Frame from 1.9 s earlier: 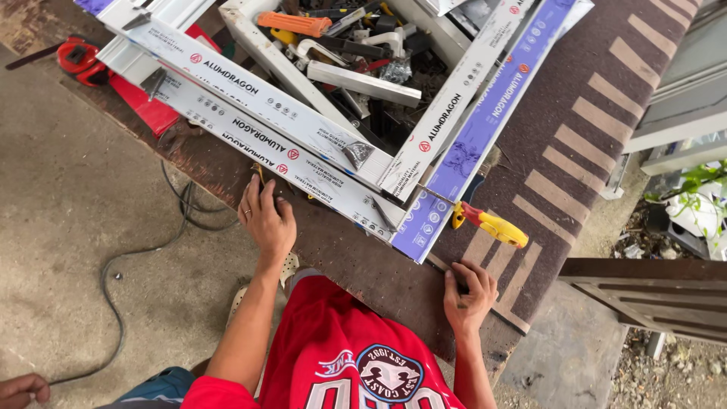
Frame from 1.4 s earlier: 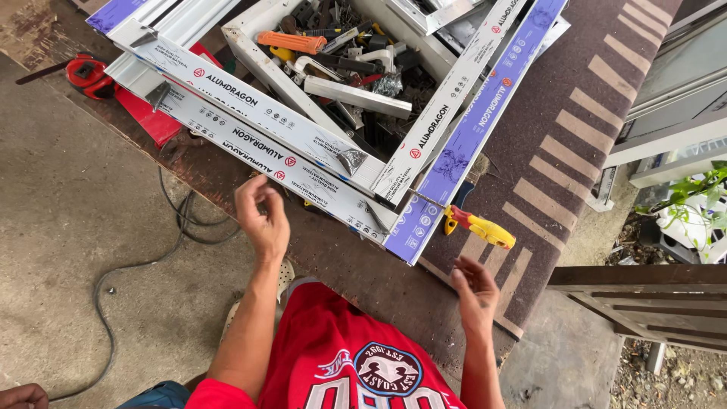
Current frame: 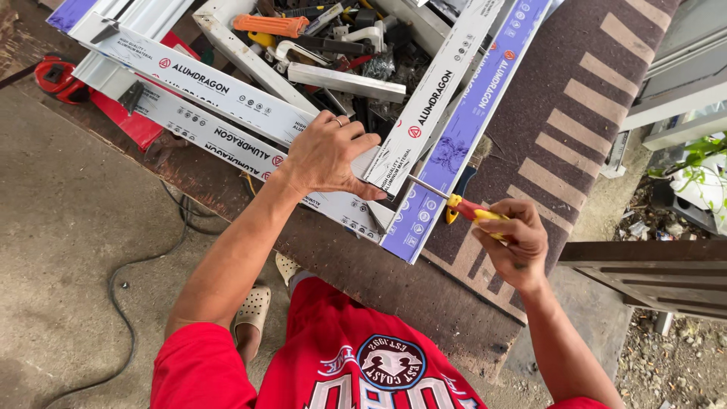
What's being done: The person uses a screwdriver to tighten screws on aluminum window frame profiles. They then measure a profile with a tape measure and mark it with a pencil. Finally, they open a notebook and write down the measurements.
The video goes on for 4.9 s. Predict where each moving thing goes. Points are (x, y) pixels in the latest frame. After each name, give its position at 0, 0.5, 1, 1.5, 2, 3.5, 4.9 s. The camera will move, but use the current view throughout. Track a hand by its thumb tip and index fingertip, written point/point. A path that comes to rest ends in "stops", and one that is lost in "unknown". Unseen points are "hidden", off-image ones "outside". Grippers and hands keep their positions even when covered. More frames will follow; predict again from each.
red and yellow screwdriver: (468, 209) (458, 202) (452, 204) (462, 214) (466, 214) (467, 221) (473, 220)
white and purple aluminum window frame: (211, 83) (205, 81) (203, 83) (212, 95) (211, 92) (225, 98) (226, 99)
left hand: (379, 207)/(367, 145) (376, 201)/(364, 138) (376, 203)/(367, 143) (379, 210)/(369, 154) (375, 212)/(367, 155) (382, 215)/(393, 162) (386, 213)/(397, 160)
right hand: (473, 237)/(480, 229) (475, 209)/(457, 196) (482, 199)/(465, 182) (485, 220)/(466, 207) (479, 223)/(466, 206) (484, 232)/(476, 211) (483, 230)/(478, 215)

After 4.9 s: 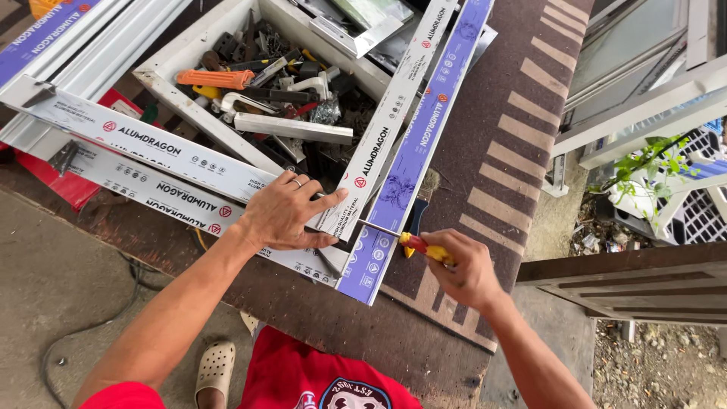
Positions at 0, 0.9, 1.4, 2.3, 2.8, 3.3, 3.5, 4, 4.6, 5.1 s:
red and yellow screwdriver: (418, 243) (410, 252) (414, 250) (414, 252) (413, 244) (414, 250) (408, 252) (408, 248) (406, 257) (401, 248)
white and purple aluminum window frame: (161, 145) (155, 152) (148, 152) (152, 153) (151, 149) (152, 151) (149, 150) (153, 151) (141, 153) (136, 144)
left hand: (334, 244)/(342, 192) (331, 249)/(326, 189) (329, 252)/(317, 200) (332, 245)/(308, 207) (352, 210)/(318, 216) (348, 209)/(310, 217) (347, 208)/(311, 218) (347, 208)/(309, 216) (341, 211)/(314, 215) (334, 208)/(332, 206)
right hand: (429, 252)/(423, 238) (420, 272)/(411, 250) (422, 263)/(412, 250) (421, 263)/(416, 251) (428, 255)/(429, 238) (429, 258)/(432, 247) (448, 253)/(438, 244) (445, 255)/(442, 246) (432, 269)/(441, 255) (438, 262)/(435, 250)

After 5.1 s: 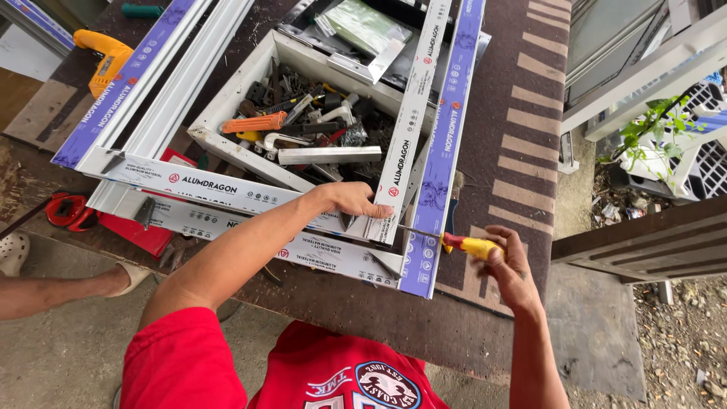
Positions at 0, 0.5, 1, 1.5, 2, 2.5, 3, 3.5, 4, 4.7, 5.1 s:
red and yellow screwdriver: (454, 241) (448, 249) (445, 242) (447, 242) (443, 242) (443, 236) (445, 241) (442, 237) (444, 243) (495, 267) (455, 269)
white and purple aluminum window frame: (220, 187) (209, 188) (207, 188) (206, 188) (204, 185) (205, 186) (205, 184) (206, 183) (205, 184) stops
left hand: (393, 214)/(385, 214) (377, 214)/(373, 216) (376, 216)/(370, 219) (375, 217)/(369, 218) (375, 214)/(369, 216) (373, 215)/(366, 217) (372, 213)/(366, 215) (371, 213)/(364, 213) (373, 212)/(367, 214) (375, 218)/(360, 215) (349, 254)/(352, 210)
right hand: (492, 248)/(486, 237) (475, 249)/(470, 245) (473, 257)/(475, 247) (476, 253)/(473, 238) (479, 238)/(475, 225) (474, 250)/(480, 223) (474, 240)/(475, 224) (477, 245)/(481, 220) (472, 240)/(474, 223) (515, 287)/(514, 282) (470, 284)/(480, 276)

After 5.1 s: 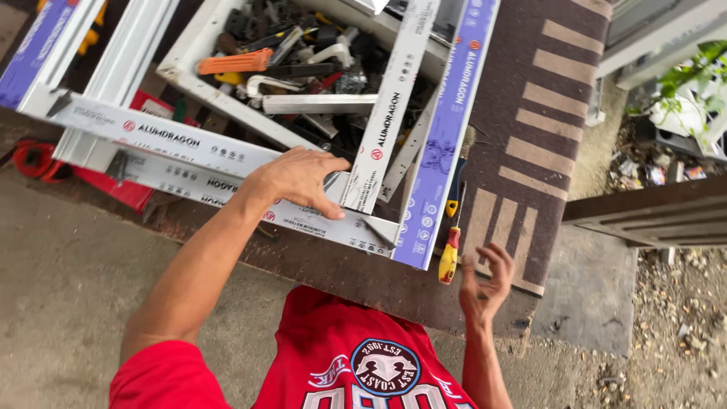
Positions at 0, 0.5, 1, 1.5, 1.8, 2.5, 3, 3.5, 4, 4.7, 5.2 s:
red and yellow screwdriver: (453, 236) hidden hidden hidden (148, 248) outside outside outside (3, 95) (39, 110) (43, 118)
white and purple aluminum window frame: (182, 140) (168, 138) (174, 132) (174, 132) (174, 132) (211, 149) (180, 144) (75, 95) (82, 96) (150, 138) (148, 144)
left hand: (339, 220)/(344, 170) (313, 209)/(337, 164) (239, 173)/(232, 150) (184, 237)/(189, 226) (45, 292)/(60, 250) outside outside outside outside outside/(8, 91) (4, 87)/(11, 109)
right hand: (467, 253)/(479, 246) (359, 178)/(378, 144) (446, 238)/(451, 232) (407, 208)/(424, 191) (136, 253)/(145, 222) (92, 128)/(95, 120) (117, 130)/(123, 123) (77, 123)/(94, 111) (92, 135)/(109, 125) (94, 140)/(109, 138) (84, 137)/(102, 138)

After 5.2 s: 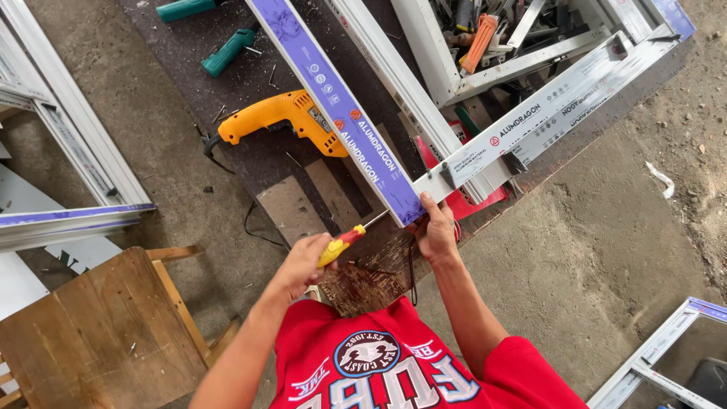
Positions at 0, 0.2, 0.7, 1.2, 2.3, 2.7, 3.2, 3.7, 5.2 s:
white and purple aluminum window frame: (527, 117) (524, 118) (527, 118) (533, 118) (538, 114) (544, 109) (544, 109) (543, 109) (534, 114)
left hand: (329, 234)/(340, 247) (336, 255)/(322, 240) (337, 264)/(320, 245) (331, 258)/(325, 248) (338, 262)/(316, 239) (321, 231)/(336, 243) (327, 240)/(325, 236) (323, 237)/(330, 235) (314, 231)/(328, 242)
right hand: (425, 194)/(421, 190) (426, 194)/(421, 191) (423, 196)/(420, 188) (420, 201)/(423, 189) (430, 196)/(432, 183) (432, 191)/(435, 179) (428, 191)/(433, 177) (430, 192)/(433, 178) (424, 189)/(427, 179)

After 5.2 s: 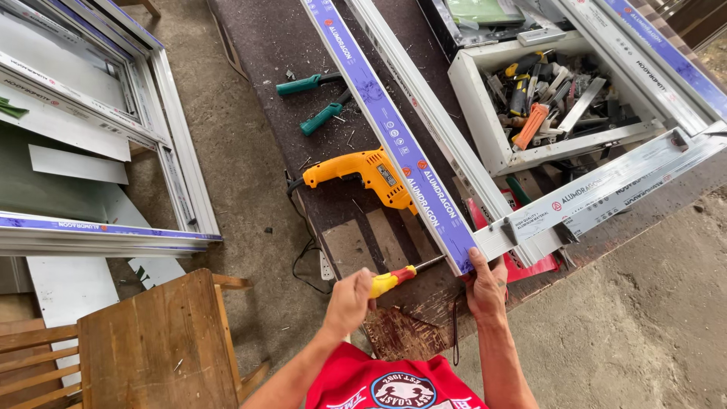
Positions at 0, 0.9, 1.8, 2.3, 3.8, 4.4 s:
left hand: (368, 272)/(378, 286) (383, 295)/(375, 278) (379, 299)/(371, 280) (367, 283)/(377, 293) (382, 305)/(367, 274) (374, 290)/(367, 283)

